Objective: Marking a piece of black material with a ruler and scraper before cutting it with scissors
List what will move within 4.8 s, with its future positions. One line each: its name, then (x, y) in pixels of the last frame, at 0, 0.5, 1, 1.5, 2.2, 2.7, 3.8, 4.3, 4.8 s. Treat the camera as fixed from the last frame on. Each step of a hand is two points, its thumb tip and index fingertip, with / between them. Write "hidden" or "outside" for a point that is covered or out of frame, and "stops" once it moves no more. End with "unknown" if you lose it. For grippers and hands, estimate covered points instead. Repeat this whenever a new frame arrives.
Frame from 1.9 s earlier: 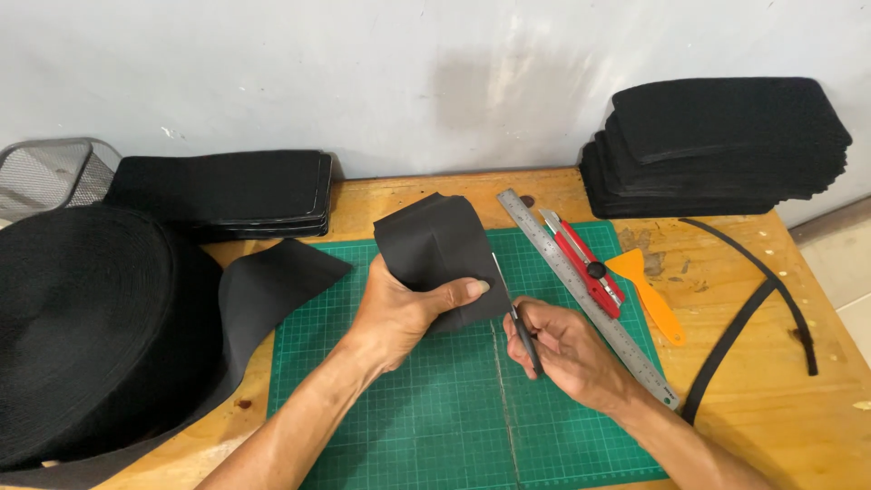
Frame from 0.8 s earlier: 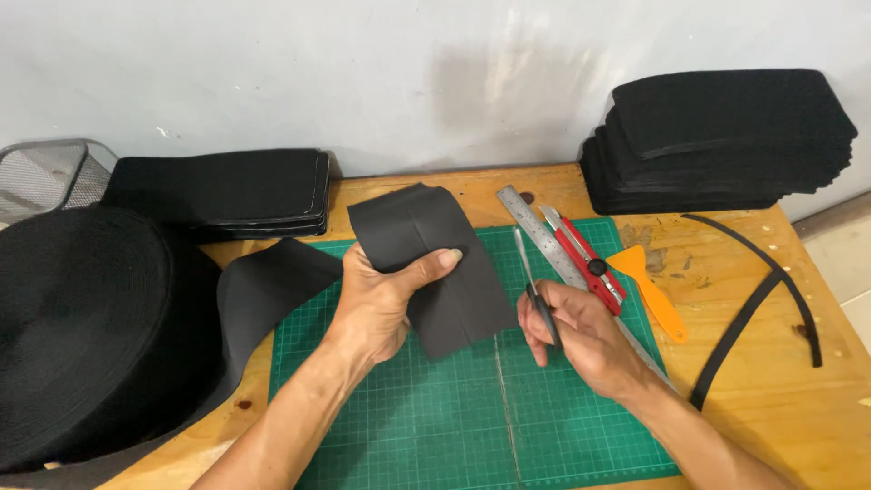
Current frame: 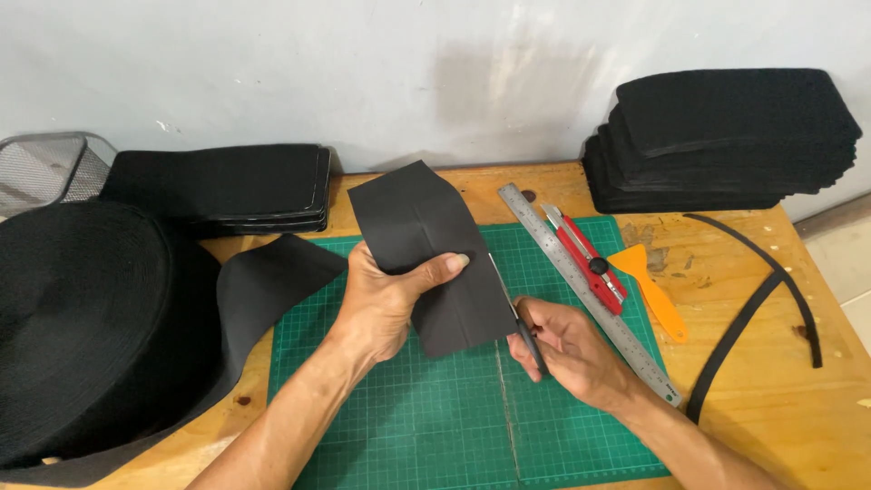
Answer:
rectangular piece of black material: (429, 248) (433, 249) (440, 250) (447, 260) (455, 269) (444, 277) (452, 281) (457, 290) (459, 295)
black-handled scissors: (516, 316) (519, 319) (519, 313) (519, 308) (519, 314) (531, 292) (520, 310) stops
left hand: (461, 260)/(453, 239) (462, 262)/(452, 240) (474, 272)/(462, 253) (480, 282)/(470, 257) (483, 286)/(474, 262) (464, 248)/(445, 233) (473, 257)/(457, 240) (472, 268)/(461, 247) (473, 271)/(464, 250)
right hand: (531, 340)/(522, 357) (518, 336)/(526, 358) (533, 336)/(528, 355) (539, 333)/(526, 357) (505, 343)/(521, 340) (523, 319)/(529, 336) (514, 335)/(530, 351) (525, 331)/(536, 359) (516, 325)/(539, 357)

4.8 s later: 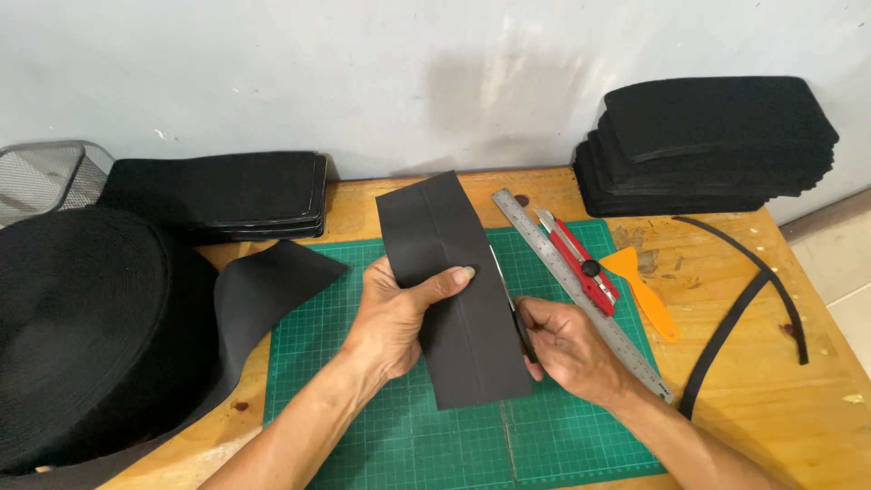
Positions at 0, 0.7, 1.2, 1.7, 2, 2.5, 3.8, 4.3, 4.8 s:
rectangular piece of black material: (455, 297) (442, 291) (437, 289) (443, 291) (452, 297) (454, 302) (452, 315) (454, 318) (461, 325)
black-handled scissors: (513, 308) (512, 323) (509, 319) (512, 316) (511, 310) (512, 311) (528, 287) (508, 315) (508, 315)
left hand: (468, 273)/(460, 253) (454, 259)/(442, 245) (452, 258)/(438, 243) (458, 259)/(446, 244) (466, 269)/(452, 251) (469, 270)/(454, 254) (457, 259)/(442, 242) (459, 261)/(445, 245) (467, 267)/(451, 251)
right hand: (511, 326)/(534, 357) (501, 356)/(510, 340) (528, 338)/(517, 358) (510, 330)/(521, 353) (512, 327)/(529, 353) (505, 325)/(533, 353) (519, 309)/(518, 328) (502, 330)/(526, 355) (502, 324)/(519, 353)

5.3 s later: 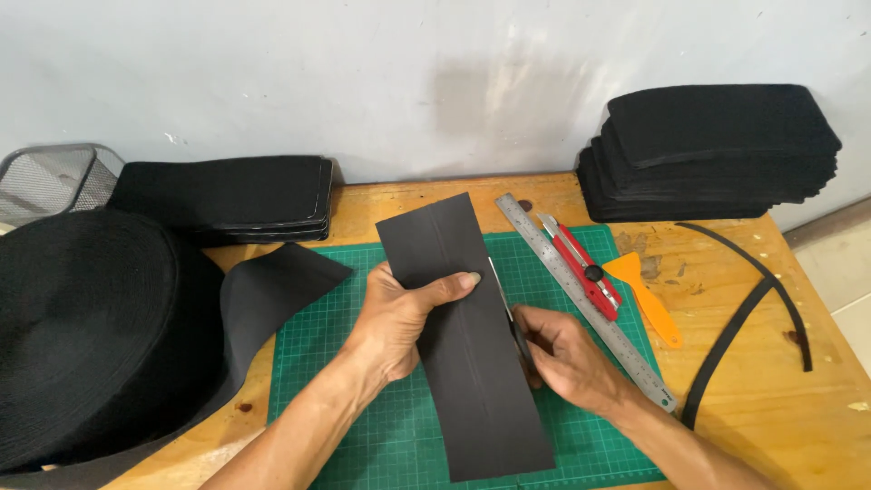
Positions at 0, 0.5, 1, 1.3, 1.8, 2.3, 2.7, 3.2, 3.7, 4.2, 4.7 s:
rectangular piece of black material: (467, 335) (470, 335) (468, 347) (471, 351) (474, 355) (475, 360) (478, 363) (473, 363) (478, 370) (480, 374) (479, 381)
black-handled scissors: (510, 317) (516, 321) (524, 298) (512, 323) (513, 323) (514, 323) (523, 302) (509, 329) (512, 325) stops
left hand: (476, 278)/(461, 264) (477, 280)/(461, 269) (461, 263)/(444, 255) (466, 268)/(450, 259) (470, 272)/(453, 262) (475, 278)/(458, 267) (478, 280)/(460, 273) (466, 274)/(441, 267) (467, 272)/(441, 264) (473, 275)/(446, 269) (475, 274)/(455, 271)
right hand: (505, 337)/(524, 361) (505, 348)/(522, 346) (514, 322)/(517, 335) (508, 340)/(521, 357) (509, 339)/(520, 359) (507, 337)/(521, 363) (525, 327)/(539, 353) (497, 356)/(522, 357) (507, 341)/(520, 359) (504, 338)/(517, 363) (504, 335)/(529, 362)

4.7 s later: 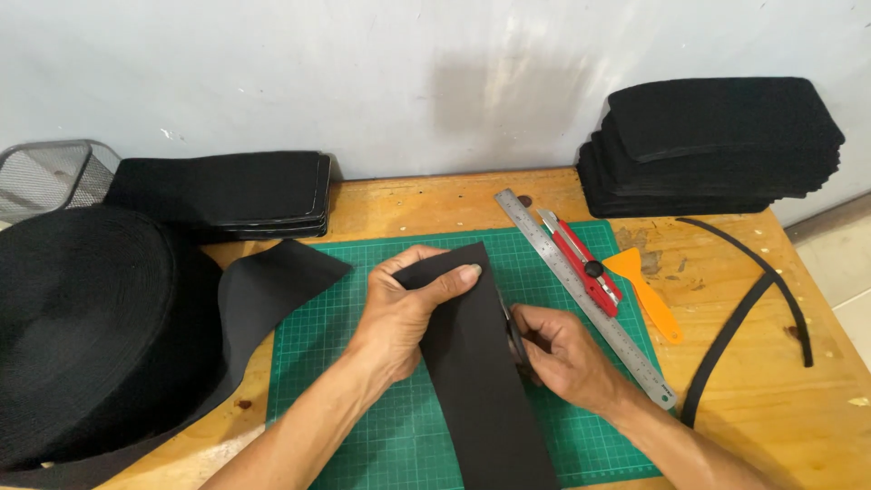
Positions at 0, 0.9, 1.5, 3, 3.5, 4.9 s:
rectangular piece of black material: (478, 378) (482, 383) (480, 385) (472, 390) (438, 355) (429, 290)
black-handled scissors: (508, 318) (510, 313) (511, 313) (542, 279) (545, 273) (526, 291)
left hand: (475, 270)/(454, 268) (483, 278)/(458, 285) (483, 280)/(457, 286) (494, 322)/(486, 278) (463, 293)/(471, 290) (517, 309)/(513, 322)
right hand: (503, 332)/(528, 359) (503, 330)/(520, 359) (506, 324)/(529, 356) (526, 308)/(534, 288) (533, 310)/(553, 279) (521, 328)/(536, 299)

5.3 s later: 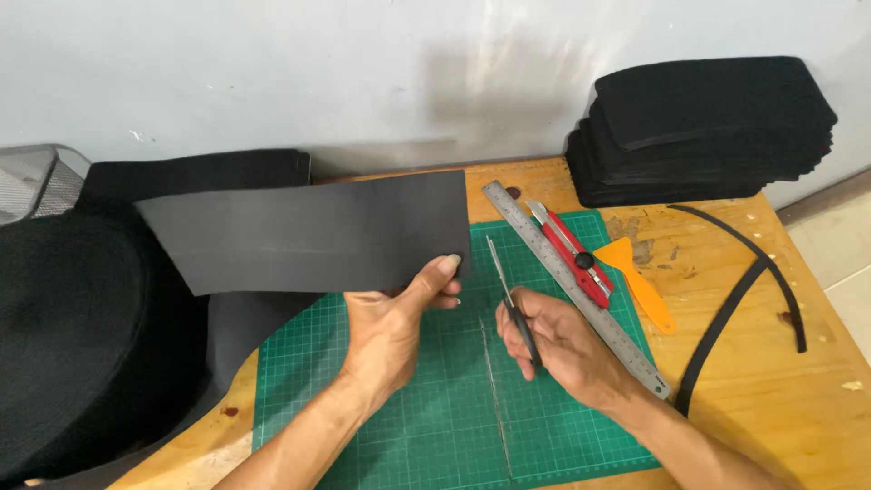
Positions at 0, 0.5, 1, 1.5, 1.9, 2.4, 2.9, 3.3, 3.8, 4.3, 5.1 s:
rectangular piece of black material: (316, 240) (357, 257) (374, 270) (393, 291) (408, 274) (358, 282) (315, 264) (212, 255) (211, 254) (299, 268) (316, 268)
black-handled scissors: (509, 298) (491, 320) (495, 309) (541, 262) (533, 261) (528, 271) (528, 268) (587, 258) (591, 261) (521, 298) (503, 304)
left hand: (451, 260)/(444, 263) (455, 259)/(446, 261) (470, 272)/(463, 281) (499, 299)/(485, 297) (470, 284)/(450, 253) (473, 275)/(459, 258) (456, 256)/(438, 254) (370, 207)/(346, 178) (368, 199)/(356, 172) (445, 236)/(435, 228) (459, 246)/(448, 240)
right hand: (505, 323)/(512, 344) (496, 348)/(483, 361) (491, 331)/(498, 353) (517, 295)/(538, 281) (511, 302)/(541, 284) (513, 304)/(548, 280) (518, 303)/(512, 293) (561, 292)/(557, 276) (570, 290)/(561, 276) (525, 331)/(509, 345) (501, 338)/(501, 351)

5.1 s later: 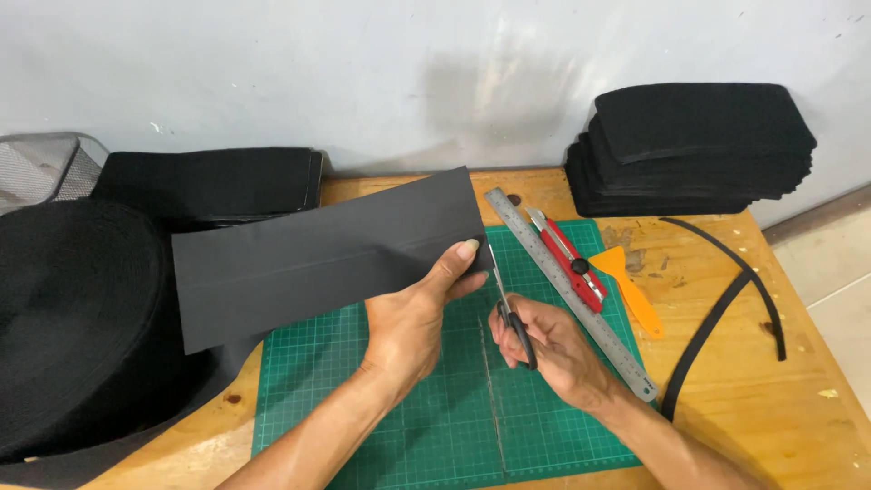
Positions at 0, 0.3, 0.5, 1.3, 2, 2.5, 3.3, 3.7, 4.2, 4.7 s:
rectangular piece of black material: (331, 261) (333, 264) (330, 265) (334, 267) (328, 272) (327, 271) (340, 269) (349, 266) (357, 270) (359, 273)
black-handled scissors: (505, 304) (506, 309) (504, 306) (507, 303) (505, 304) (502, 307) (506, 307) (509, 302) (511, 300) (532, 277)
left hand: (467, 246)/(456, 240) (469, 247)/(459, 243) (468, 246)/(455, 240) (466, 246)/(451, 238) (463, 244)/(449, 239) (467, 249)/(451, 245) (474, 251)/(467, 258) (483, 258)/(468, 260) (489, 264)/(474, 268) (492, 265)/(472, 261)
right hand: (503, 335)/(502, 348) (524, 327)/(504, 352) (504, 324)/(503, 352) (504, 333)/(504, 347) (506, 328)/(510, 352) (503, 335)/(504, 352) (530, 331)/(503, 352) (505, 323)/(507, 347) (507, 320)/(506, 345) (516, 314)/(509, 315)

